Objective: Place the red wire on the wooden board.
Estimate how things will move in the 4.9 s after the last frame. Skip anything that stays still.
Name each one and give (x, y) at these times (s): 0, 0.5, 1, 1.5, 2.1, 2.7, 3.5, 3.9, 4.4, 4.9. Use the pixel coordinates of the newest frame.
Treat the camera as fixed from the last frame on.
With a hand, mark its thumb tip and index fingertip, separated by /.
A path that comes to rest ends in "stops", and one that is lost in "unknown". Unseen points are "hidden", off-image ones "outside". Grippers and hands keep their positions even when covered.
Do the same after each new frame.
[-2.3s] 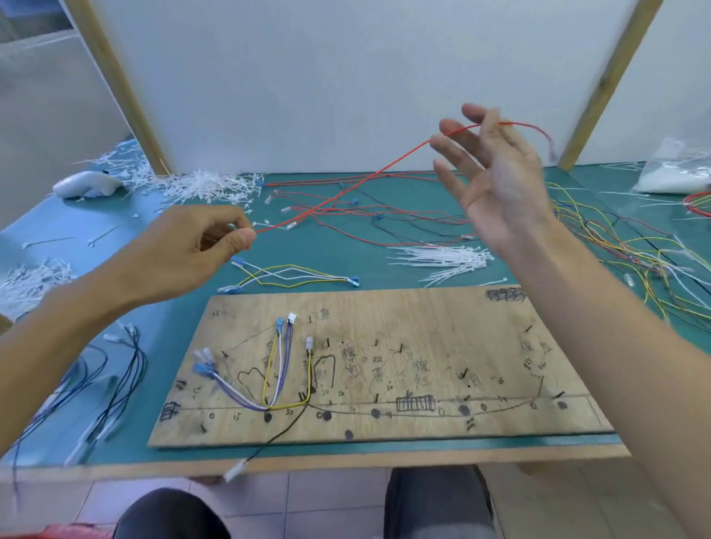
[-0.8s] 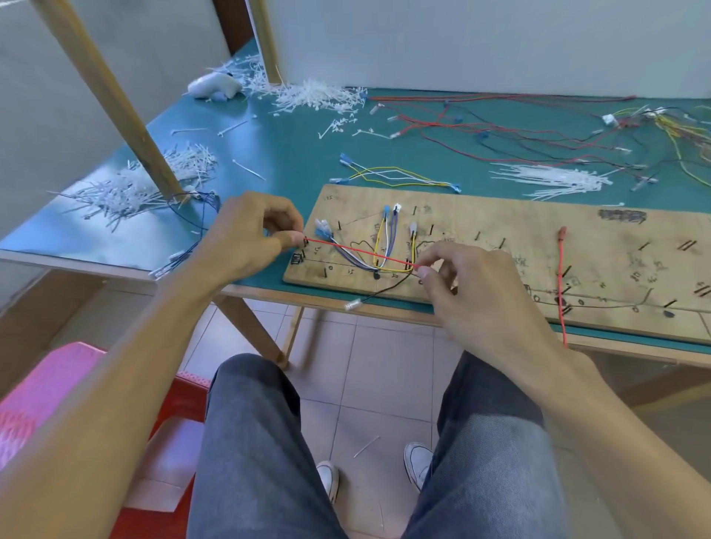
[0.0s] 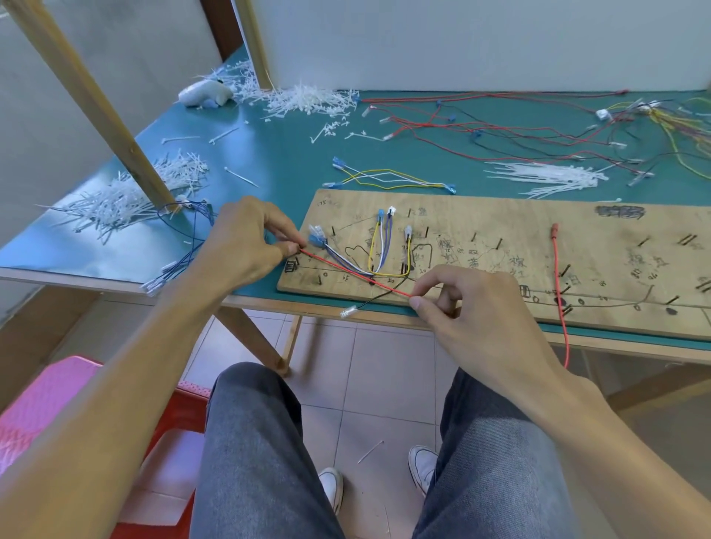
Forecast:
long red wire: (483, 328) (479, 349) (503, 307) (517, 278) (494, 284) (487, 285) (491, 285) (500, 285) stops
left hand: (297, 247)/(308, 240) (353, 292)/(369, 286) (362, 293)/(376, 281) (367, 296)/(376, 280) (368, 298)/(380, 272) (373, 298)/(373, 275) (382, 262)/(383, 259) (383, 239)/(381, 246) (365, 230)/(370, 235) (374, 227)/(370, 232)
right hand: (415, 298)/(417, 303) (472, 347)/(485, 372) (543, 315)/(552, 340) (589, 274)/(607, 294) (582, 315)/(595, 327) (537, 297)/(542, 285) (541, 275)/(538, 260) (526, 187)/(521, 192) (512, 162)/(512, 159) (413, 138)/(421, 129)

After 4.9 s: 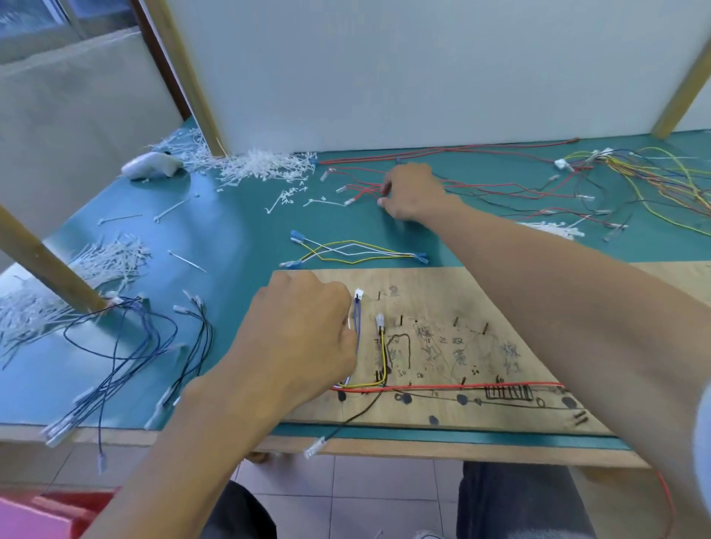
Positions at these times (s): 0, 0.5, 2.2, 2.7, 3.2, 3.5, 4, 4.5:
red wire with black leads: (467, 202) (445, 210) (481, 165) (470, 216) outside (534, 477) (513, 458) (494, 503)
left hand: (338, 323)/(334, 325) (376, 242)/(357, 211) (266, 198)/(256, 180) unknown
right hand: (375, 201)/(383, 190) (398, 161)/(401, 179) (662, 124)/(703, 163) (601, 236)/(637, 259) (360, 320)/(383, 248) (383, 334)/(375, 304) (427, 294)/(396, 251) (448, 312)/(445, 315)

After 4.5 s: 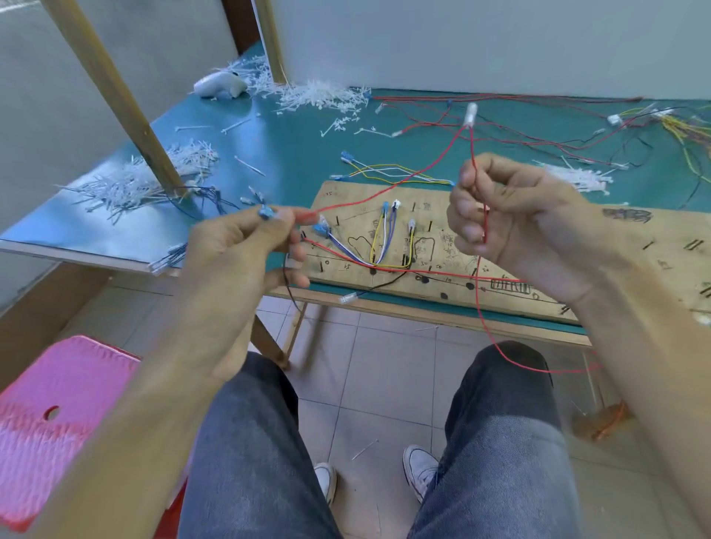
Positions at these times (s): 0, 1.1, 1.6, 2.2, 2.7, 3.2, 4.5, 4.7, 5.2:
red wire with black leads: (480, 256) (492, 283) (500, 297) (479, 302) (467, 304) (453, 302) (448, 306) (448, 291) (447, 316)
left hand: (282, 211)/(311, 219) (309, 268)/(335, 251) (381, 268)/(405, 247) (379, 289)/(401, 271) (382, 293)/(405, 270) (378, 291)/(406, 272) (409, 259)/(414, 259) (398, 251)/(408, 249) (395, 265)/(396, 261)
right hand: (472, 189)/(470, 188) (451, 222)/(454, 228) (470, 242)/(462, 243) (457, 244)/(451, 242) (446, 230)/(446, 232) (420, 220)/(429, 222) (409, 215)/(419, 223) (409, 216)/(417, 222) (399, 251)/(418, 256)

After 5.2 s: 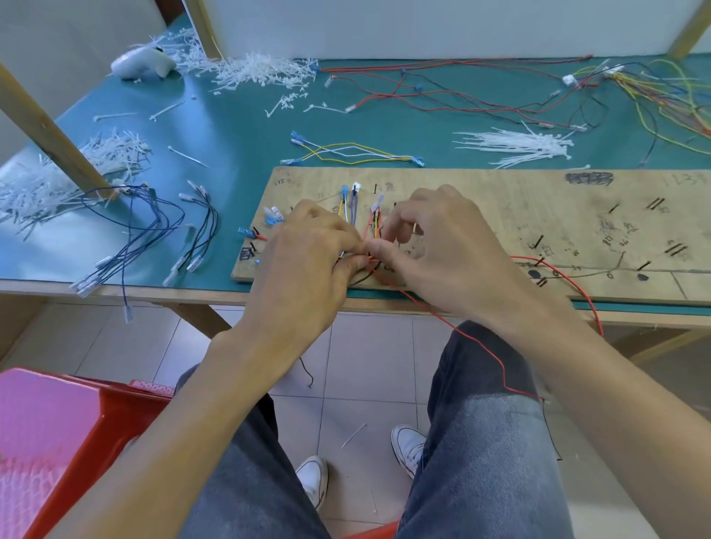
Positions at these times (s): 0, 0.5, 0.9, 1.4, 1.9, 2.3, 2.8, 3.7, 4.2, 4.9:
red wire with black leads: (422, 306) (423, 304) (414, 293) (433, 267) (445, 256) (456, 257) (457, 258) (453, 262) (464, 262) (462, 264)
left hand: (361, 256)/(362, 252) (375, 262)/(368, 260) (372, 274)/(366, 264) (369, 267)/(371, 266) (362, 275)/(374, 258) (350, 282)/(368, 261) (357, 286)/(392, 261) (383, 300)/(408, 264) (388, 299)/(411, 273) (409, 268)/(418, 279)
right hand: (364, 241)/(385, 245) (393, 272)/(402, 274) (411, 282)/(414, 279) (435, 259)/(454, 268) (465, 249)/(489, 257) (504, 253)/(514, 260) (538, 254)/(532, 259) (556, 301)/(540, 275) (518, 259)/(516, 259) (532, 248)/(520, 244)

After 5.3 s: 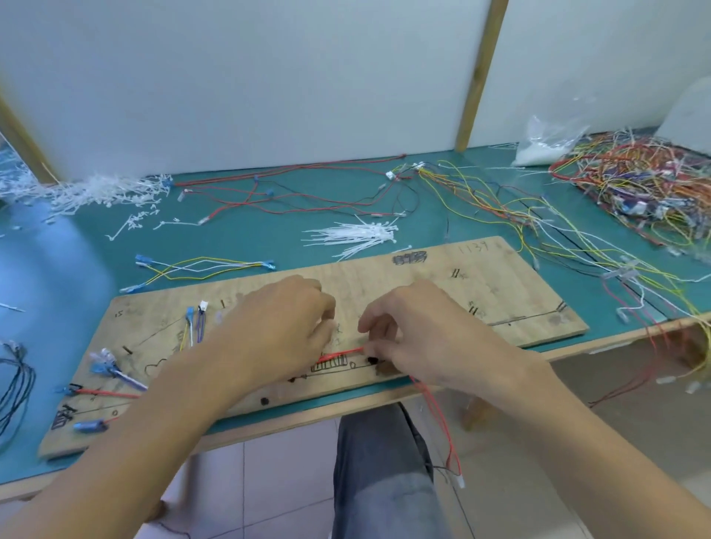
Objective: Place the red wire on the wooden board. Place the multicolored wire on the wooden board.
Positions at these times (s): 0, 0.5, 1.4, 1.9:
red wire with black leads: (328, 357) (304, 363) stops
multicolored wire with white connector: hidden hidden (449, 161) (502, 161)
left hand: (334, 317)/(328, 325) (344, 328)/(324, 309) (351, 329)/(328, 306) (346, 329)/(323, 309)
right hand: (367, 341)/(362, 329) (437, 163)/(431, 167) (403, 134)/(401, 132) (419, 96)/(429, 95)

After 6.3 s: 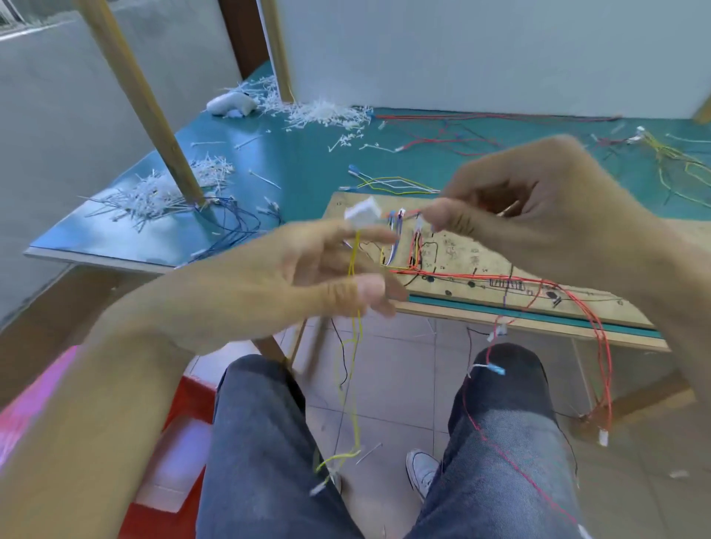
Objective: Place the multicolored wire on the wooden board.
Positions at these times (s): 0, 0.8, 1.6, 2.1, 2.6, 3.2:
multicolored wire with white connector: (489, 239) (418, 262) (412, 257) (414, 282) (423, 289) (436, 273)
left hand: (378, 278)/(396, 238) (305, 228)/(310, 230) (304, 225)/(306, 230) (310, 240)/(312, 244) (314, 241)/(311, 248) (315, 241)/(307, 249)
right hand: (426, 205)/(441, 233) (382, 251)/(392, 258) (379, 223)/(383, 235) (384, 261)/(393, 271) (408, 283)/(422, 287) (520, 278)/(520, 288)

